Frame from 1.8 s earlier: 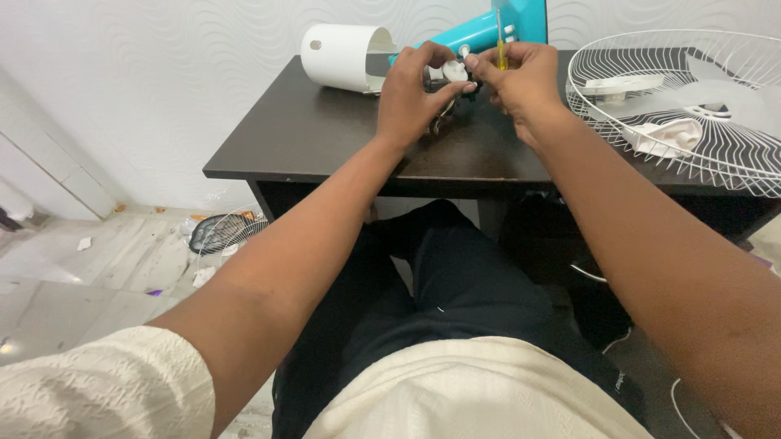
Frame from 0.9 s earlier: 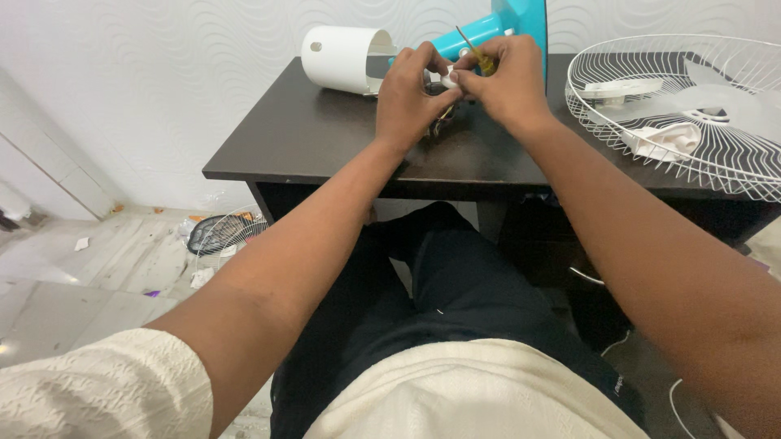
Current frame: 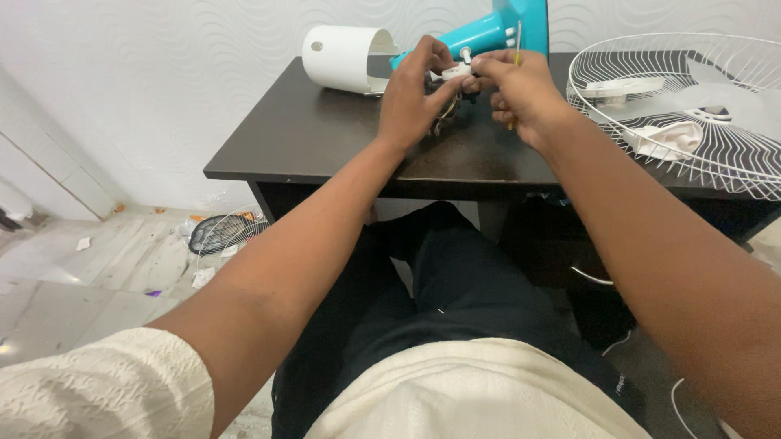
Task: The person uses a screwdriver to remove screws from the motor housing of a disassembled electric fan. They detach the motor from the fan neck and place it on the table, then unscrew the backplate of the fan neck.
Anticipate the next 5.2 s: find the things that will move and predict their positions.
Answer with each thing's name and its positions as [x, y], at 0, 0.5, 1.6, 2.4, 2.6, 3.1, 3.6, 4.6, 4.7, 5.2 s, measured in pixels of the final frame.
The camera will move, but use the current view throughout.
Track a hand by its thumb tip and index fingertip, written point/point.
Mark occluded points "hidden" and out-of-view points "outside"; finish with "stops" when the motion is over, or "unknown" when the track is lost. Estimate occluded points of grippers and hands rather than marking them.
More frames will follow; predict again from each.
yellow-handled screwdriver: [517, 59] [498, 61] [750, 17] [652, 35] [643, 31] [735, 36] [704, 58] [556, 95] [554, 93] [575, 58]
small white plastic disc: [456, 73] [456, 73] [675, 47] [620, 61] [617, 59] [695, 55] [652, 17] [519, 86] [520, 86] [528, 75]
left hand: [467, 77]/[442, 61] [472, 84]/[444, 59] [461, 63]/[445, 47] [461, 65]/[447, 52] [462, 64]/[446, 51] [462, 63]/[447, 49] [475, 68]/[467, 64] [499, 74]/[522, 84] [501, 71]/[520, 84] [515, 69]/[525, 81]
right hand: [476, 63]/[475, 66] [462, 89]/[465, 56] [685, 57]/[697, 54] [626, 66]/[640, 43] [623, 59]/[634, 40] [702, 54]/[703, 64] [661, 34]/[668, 27] [528, 105]/[533, 82] [524, 102]/[532, 82] [540, 63]/[541, 75]

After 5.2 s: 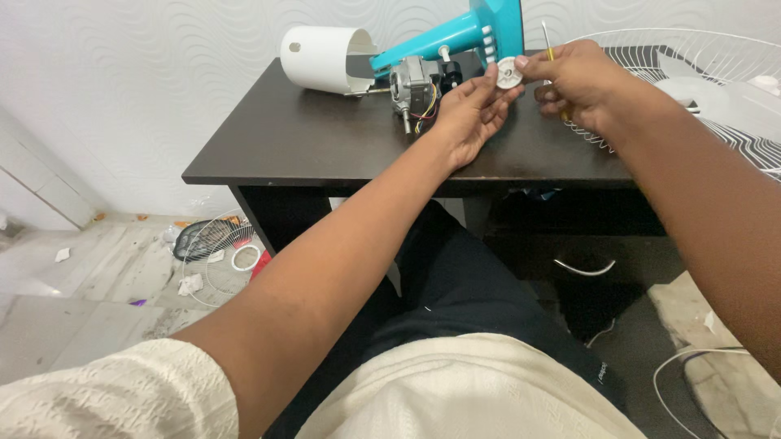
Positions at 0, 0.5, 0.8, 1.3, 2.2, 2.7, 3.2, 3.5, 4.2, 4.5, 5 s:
yellow-handled screwdriver: [552, 56] [554, 61] [551, 78] [595, 74] [729, 86] [711, 101] [747, 82] [763, 90] outside outside [709, 56]
small white plastic disc: [508, 73] [510, 80] [515, 85] [552, 68] [661, 111] [651, 123] [682, 106] [690, 108] [733, 59] [719, 53] [632, 56]
left hand: [494, 67]/[504, 79] [500, 77]/[507, 80] [497, 77]/[511, 78] [523, 93]/[526, 77] [535, 105]/[541, 98] [536, 105]/[542, 99] [592, 109]/[589, 101] [619, 110]/[621, 87] [655, 103]/[647, 95] [672, 91]/[661, 81] [626, 65]/[619, 56]
right hand: [518, 62]/[520, 74] [517, 74]/[526, 81] [522, 96]/[531, 81] [559, 79]/[567, 69] [682, 111]/[677, 115] [663, 128]/[675, 128] [699, 111]/[708, 106] [702, 111]/[716, 106] [743, 69]/[754, 60] [731, 63]/[736, 57] [643, 67]/[648, 48]

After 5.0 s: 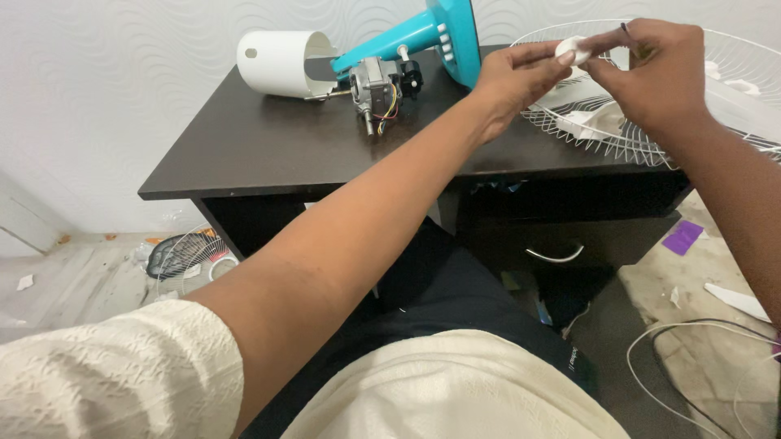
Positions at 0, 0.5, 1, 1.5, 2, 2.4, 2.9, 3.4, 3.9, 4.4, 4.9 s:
yellow-handled screwdriver: [637, 49] [602, 40] [575, 33] [571, 38] [551, 20] [459, 127] [433, 97] [437, 94] [438, 104] [422, 121] [448, 98]
small white plastic disc: [572, 51] [552, 68] [548, 69] hidden hidden hidden hidden hidden hidden hidden hidden
left hand: [568, 60]/[563, 53] [548, 69]/[543, 67] [508, 86]/[504, 87] [506, 86]/[501, 88] [434, 66]/[429, 48] [394, 113]/[377, 59] [400, 135]/[377, 57] [342, 81]/[343, 81] [332, 47]/[351, 76] [337, 52]/[344, 68] [388, 99]/[367, 68]
right hand: [582, 61]/[585, 43] [556, 90]/[563, 51] [557, 80]/[549, 56] [557, 81]/[555, 70] [517, 44]/[527, 48] [441, 111]/[439, 105] [433, 95]/[430, 92] [424, 93]/[426, 108] [415, 119]/[427, 117] [407, 130]/[409, 133] [432, 109]/[429, 71]

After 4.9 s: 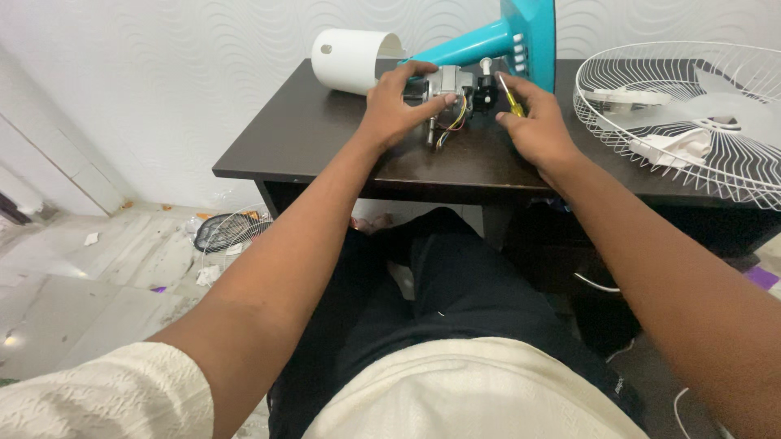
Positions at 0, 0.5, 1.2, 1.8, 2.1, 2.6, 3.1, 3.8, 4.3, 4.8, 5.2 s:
yellow-handled screwdriver: [514, 105] [524, 102] [504, 105] [503, 104] [488, 100] [483, 95] [498, 108] stops
metal fan motor with black gearbox: [451, 94] [455, 96] [453, 101] [433, 82] [430, 84] [434, 79] [440, 89] [446, 87] [443, 85] [446, 89] [450, 99]
left hand: [450, 102]/[432, 69] [453, 124]/[440, 71] [453, 137]/[450, 66] [435, 117]/[435, 63] [421, 99]/[436, 76] [445, 122]/[439, 78] [443, 127]/[439, 58] [446, 122]/[442, 61] [444, 122]/[440, 60] [445, 124]/[443, 62] [444, 134]/[447, 70]
right hand: [495, 116]/[497, 76] [490, 117]/[501, 97] [473, 116]/[491, 94] [471, 117]/[479, 71] [452, 119]/[457, 70] [444, 114]/[455, 66] [504, 97]/[483, 93] [505, 109]/[493, 115] [501, 108]/[487, 113] [502, 104]/[492, 113] [486, 112]/[500, 118]

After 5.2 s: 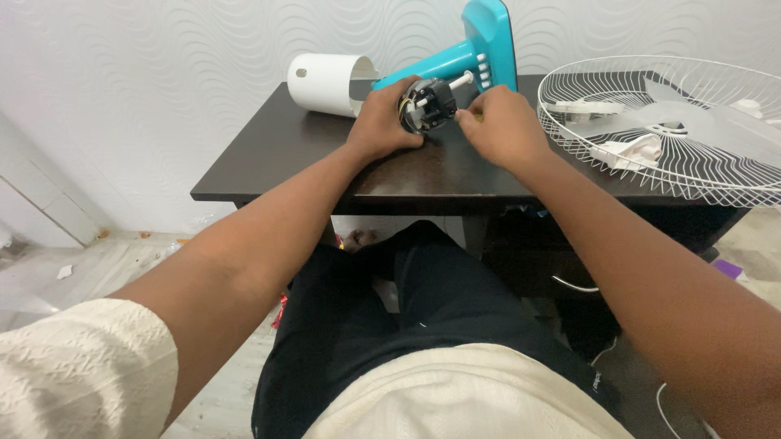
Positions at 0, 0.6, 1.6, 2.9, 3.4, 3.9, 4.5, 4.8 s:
yellow-handled screwdriver: [469, 116] [473, 116] [477, 125] [480, 126] [483, 124] stops

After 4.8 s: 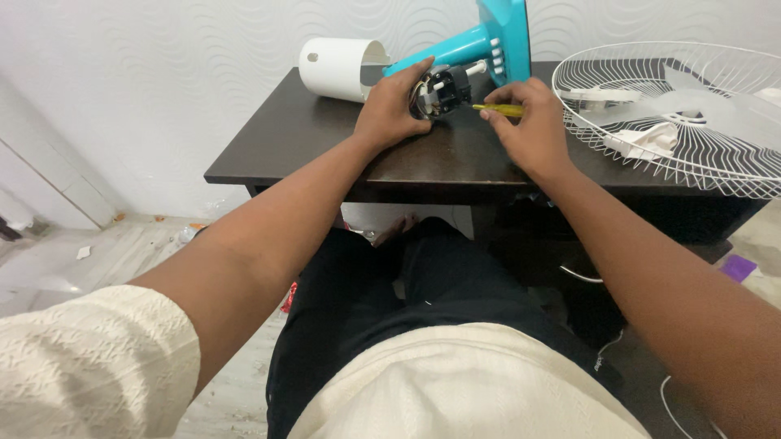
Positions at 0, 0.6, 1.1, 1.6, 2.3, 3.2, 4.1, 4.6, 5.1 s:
yellow-handled screwdriver: [500, 110] [496, 112] [486, 113] [485, 113] [504, 100] [492, 78] [490, 84] [487, 81] [489, 88]
metal fan motor with black gearbox: [439, 93] [441, 93] [442, 94] [440, 92] [435, 82] stops
right hand: [483, 110]/[492, 100] [486, 103]/[498, 107] [488, 104]/[497, 118] [481, 109]/[489, 110] [480, 97]/[489, 89] [482, 90]/[487, 71] [477, 96]/[478, 78] [466, 93]/[480, 70] [477, 100]/[483, 82]

